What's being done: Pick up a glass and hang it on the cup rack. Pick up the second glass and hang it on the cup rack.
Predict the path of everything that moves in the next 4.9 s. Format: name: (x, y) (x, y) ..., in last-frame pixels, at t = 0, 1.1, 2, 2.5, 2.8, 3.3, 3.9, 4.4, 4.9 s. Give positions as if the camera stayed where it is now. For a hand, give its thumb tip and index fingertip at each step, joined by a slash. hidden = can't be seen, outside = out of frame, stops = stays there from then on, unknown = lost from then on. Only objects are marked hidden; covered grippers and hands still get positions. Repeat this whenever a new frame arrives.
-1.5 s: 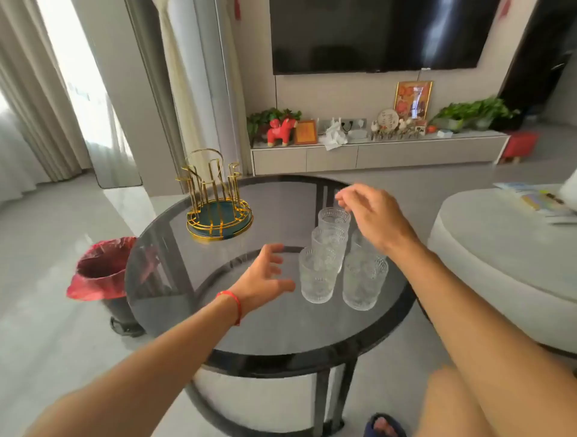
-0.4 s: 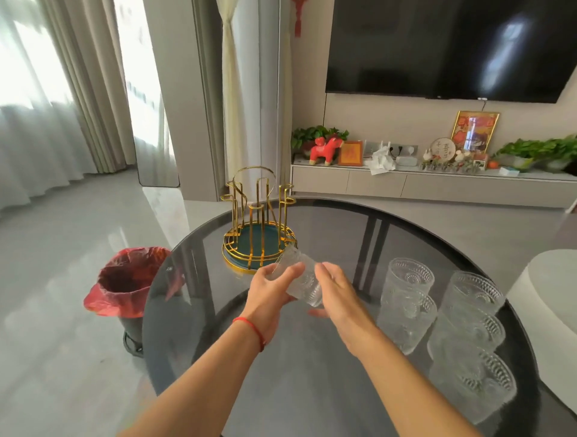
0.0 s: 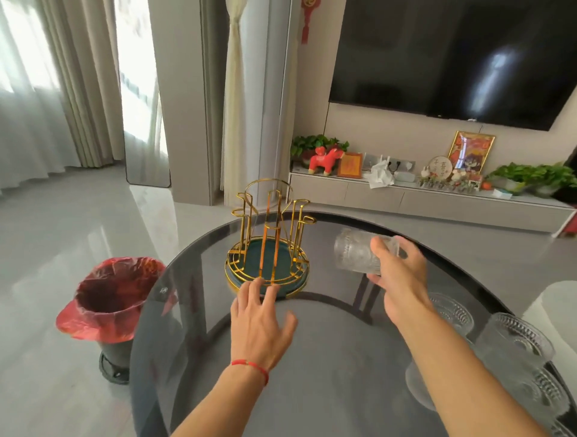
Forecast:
clear ribbed glass: (362, 252) (272, 205) stops
clear ribbed glass: (422, 380) (422, 380) (422, 380) (440, 372) (374, 354) (351, 302) (323, 166) (244, 170) (245, 202)
left hand: (294, 308)/(279, 286) (294, 316)/(281, 283) (338, 346)/(326, 295) (475, 391)/(426, 318) (394, 343)/(362, 330) (322, 276)/(321, 295) (293, 306)/(286, 274) (289, 303)/(286, 268) (289, 303)/(285, 267)
right hand: (375, 236)/(390, 235) (275, 206)/(268, 185) (500, 328)/(475, 318) (532, 367)/(515, 354) (457, 382)/(439, 374) (379, 296)/(368, 292) (336, 153)/(350, 146) (242, 148)/(255, 135) (238, 192)/(240, 175)

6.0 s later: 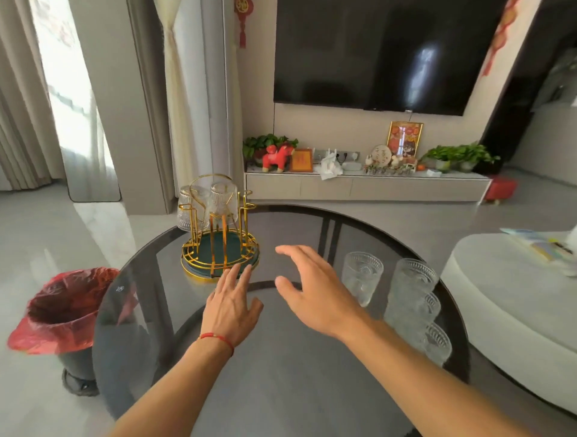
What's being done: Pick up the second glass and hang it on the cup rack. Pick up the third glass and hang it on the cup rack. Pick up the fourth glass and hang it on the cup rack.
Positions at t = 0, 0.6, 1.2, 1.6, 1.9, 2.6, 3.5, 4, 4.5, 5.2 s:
clear ribbed glass: (426, 346) (426, 346) (332, 321) (292, 274) (296, 216) (249, 191) (243, 208) stops
clear ribbed glass: (414, 312) (414, 312) (414, 312) (414, 312) (414, 312) (414, 312) (414, 312) (414, 312) (416, 320) (333, 296)
left hand: (260, 297)/(248, 263) (413, 375)/(389, 314) (346, 323)/(314, 291) (280, 258)/(268, 258) (249, 281)/(237, 258) (250, 284)/(236, 258) (248, 287)/(234, 260) (319, 309)/(304, 268) (423, 334)/(383, 288) (343, 284)/(312, 275)
right hand: (278, 275)/(274, 246) (442, 339)/(436, 341) (360, 318)/(350, 319) (310, 263)/(295, 269) (308, 202)/(316, 208) (244, 181)/(260, 168) (251, 200)/(256, 191) (351, 292)/(337, 281) (443, 298)/(423, 310) (358, 292)/(346, 296)

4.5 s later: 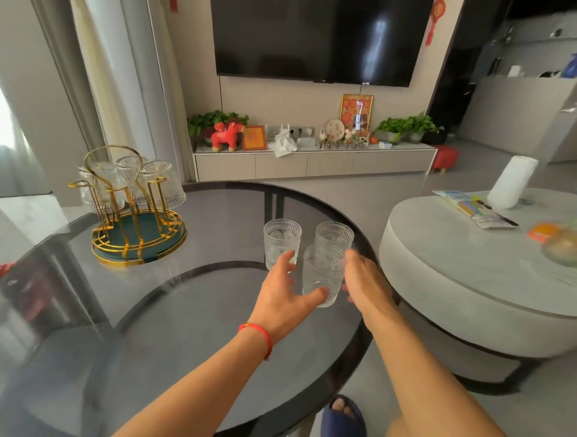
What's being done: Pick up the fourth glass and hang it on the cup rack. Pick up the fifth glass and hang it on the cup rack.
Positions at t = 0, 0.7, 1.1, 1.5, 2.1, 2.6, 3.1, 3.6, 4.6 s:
clear ribbed glass: (322, 276) (236, 262) (195, 246) (128, 162) (85, 183) (85, 204) stops
clear ribbed glass: (281, 243) (281, 243) (281, 243) (281, 243) (281, 243) (281, 243) (281, 243) (280, 244) (222, 237)
left hand: (327, 288)/(296, 250) (240, 247)/(221, 244) (164, 227)/(177, 234) (165, 268)/(146, 240) (162, 269)/(140, 239) (161, 271)/(140, 239) (189, 272)/(174, 237) (292, 244)/(255, 218) (164, 233)/(171, 237)
right hand: (350, 253)/(337, 267) (261, 255)/(254, 261) (207, 236)/(203, 244) (117, 147)/(153, 135) (63, 163)/(84, 138) (65, 192)/(78, 172) (214, 249)/(211, 229) (296, 235)/(293, 228) (233, 224)/(237, 225)

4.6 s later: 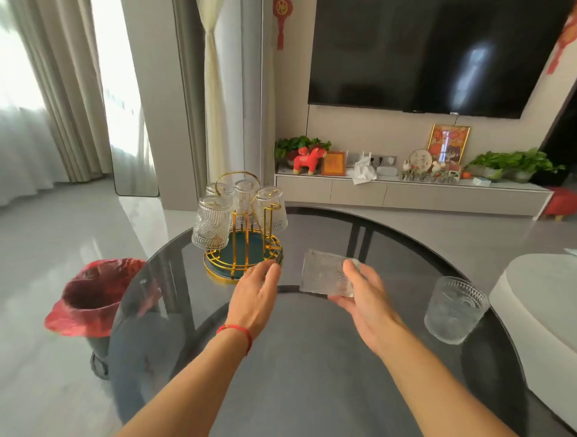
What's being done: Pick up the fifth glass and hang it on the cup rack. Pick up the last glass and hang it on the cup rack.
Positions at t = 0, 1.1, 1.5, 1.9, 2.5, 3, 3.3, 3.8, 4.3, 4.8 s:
clear ribbed glass: (328, 274) (267, 220) (270, 227) (270, 227) (270, 227) (270, 227) (270, 227) (270, 227) hidden hidden
clear ribbed glass: (454, 310) (454, 310) (454, 310) (454, 310) (432, 306) (325, 298) (288, 262) (243, 210) (237, 230) (237, 236)
left hand: (281, 264)/(280, 266) (274, 299)/(253, 266) (284, 303)/(271, 269) (334, 327)/(329, 287) (366, 336)/(357, 296) (330, 282)/(305, 266) (247, 245)/(270, 251) (268, 296)/(251, 265) (266, 303)/(249, 274) (259, 308)/(247, 281)
right hand: (344, 263)/(343, 263) (257, 217)/(273, 194) (290, 239)/(302, 210) (435, 302)/(453, 285) (412, 315)/(445, 302) (331, 303)/(337, 281) (301, 253)/(305, 249) (235, 196)/(260, 169) (226, 211)/(237, 200) (224, 214)/(226, 198)

